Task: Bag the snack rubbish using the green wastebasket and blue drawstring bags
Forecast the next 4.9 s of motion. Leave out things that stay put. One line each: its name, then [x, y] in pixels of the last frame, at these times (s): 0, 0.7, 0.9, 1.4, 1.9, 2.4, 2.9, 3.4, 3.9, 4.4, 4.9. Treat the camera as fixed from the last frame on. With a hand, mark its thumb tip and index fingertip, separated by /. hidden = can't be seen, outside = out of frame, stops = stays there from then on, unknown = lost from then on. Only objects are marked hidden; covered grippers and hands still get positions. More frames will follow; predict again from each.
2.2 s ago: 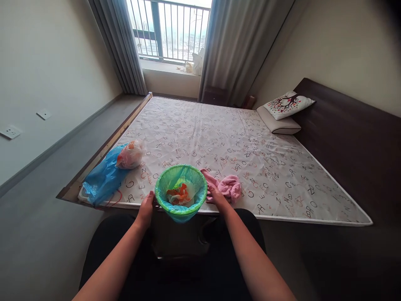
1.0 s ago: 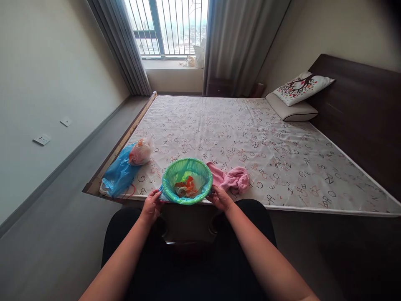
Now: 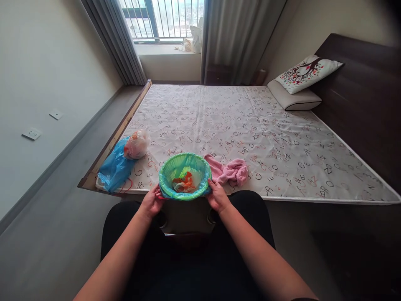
blue drawstring bag: [185, 177] [185, 181] [185, 183] [185, 178] [184, 177] [185, 176] [187, 175] [186, 175] [183, 164] [183, 173] [181, 172]
left hand: [159, 184]/[158, 188] [164, 190]/[162, 190] [163, 192]/[158, 188] [161, 181]/[159, 183] [163, 178]/[159, 174] [164, 172]/[159, 163] [173, 172]/[169, 159] [168, 169]/[166, 157] [161, 160]/[158, 152] [153, 172]/[152, 172] [138, 167]/[136, 169]
right hand: [207, 178]/[209, 178] [204, 193]/[209, 193] [204, 197]/[211, 192] unknown

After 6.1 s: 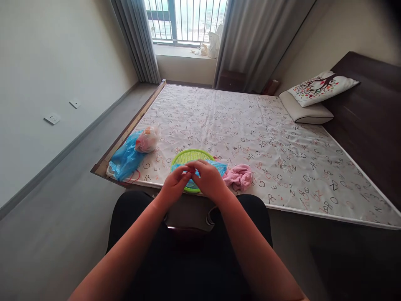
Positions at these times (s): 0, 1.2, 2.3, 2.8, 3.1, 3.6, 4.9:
blue drawstring bag: [199, 171] [196, 172] [200, 176] [200, 179] stops
left hand: [192, 173]/[193, 172] [205, 179]/[205, 177] [189, 162]/[192, 162] [195, 172]/[195, 164] [200, 179]/[201, 171] [207, 181]/[205, 178] [200, 176]/[198, 177]
right hand: [190, 172]/[183, 168] [197, 170]/[188, 168] [211, 178]/[207, 175] [204, 170]/[204, 166] [202, 172]/[203, 178] [202, 181]/[199, 182] [206, 163]/[202, 164]

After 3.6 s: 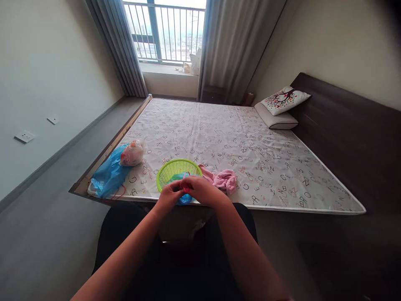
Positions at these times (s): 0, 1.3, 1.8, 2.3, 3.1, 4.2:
left hand: [190, 189]/[189, 186] [184, 185]/[183, 186] [177, 178]/[176, 181] [179, 182]/[178, 184] [181, 193]/[184, 192] [151, 181]/[151, 188]
right hand: [186, 189]/[183, 191] [188, 172]/[185, 173] [178, 185]/[179, 188] [178, 187]/[178, 181] [178, 181]/[176, 179] [213, 165]/[216, 167]

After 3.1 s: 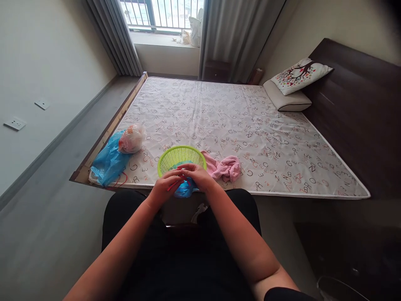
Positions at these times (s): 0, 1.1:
blue drawstring bag: [184, 181] [185, 173]
left hand: [183, 182]/[186, 182] [150, 171]/[151, 177]
right hand: [179, 171]/[177, 168] [217, 153]/[220, 155]

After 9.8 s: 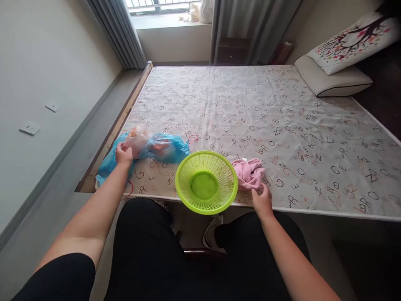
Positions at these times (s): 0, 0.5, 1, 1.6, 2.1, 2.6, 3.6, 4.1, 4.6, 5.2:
blue drawstring bag: [112, 164] [115, 163] [79, 159] [129, 209] [141, 229] [138, 257] [191, 235] [185, 232] [183, 228] [175, 253]
pink cloth: [249, 174] [248, 174] [249, 175] [271, 221] stops
left hand: [131, 149]/[124, 143] [126, 164]/[114, 166] [66, 148]/[77, 142] [105, 198]/[137, 184] [126, 197]/[144, 188] unknown
right hand: [252, 189]/[259, 183] [252, 189]/[256, 185] [259, 183]/[264, 182] [168, 232]/[173, 187] [174, 255]/[176, 221] [201, 244]/[195, 205] [206, 219]/[203, 205] [210, 222]/[212, 199] [221, 215]/[216, 202] [211, 227]/[212, 197]

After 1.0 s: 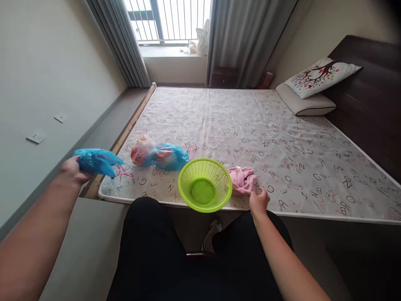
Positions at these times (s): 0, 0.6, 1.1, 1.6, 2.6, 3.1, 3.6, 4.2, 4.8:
blue drawstring bag: [97, 161] [150, 194] [159, 210] [161, 224] [195, 222] [192, 216] [188, 217] [183, 234] [175, 246]
pink cloth: [242, 180] [257, 206] stops
left hand: [88, 152]/[98, 147] [134, 184]/[156, 176] [146, 187]/[160, 181] unknown
right hand: [252, 188]/[257, 187] [180, 212]/[182, 180] [186, 224]/[188, 200] [206, 213]/[201, 186] [208, 208]/[205, 197] [211, 203]/[212, 189] [219, 206]/[215, 196] [212, 214]/[212, 191] [181, 244]/[183, 241]

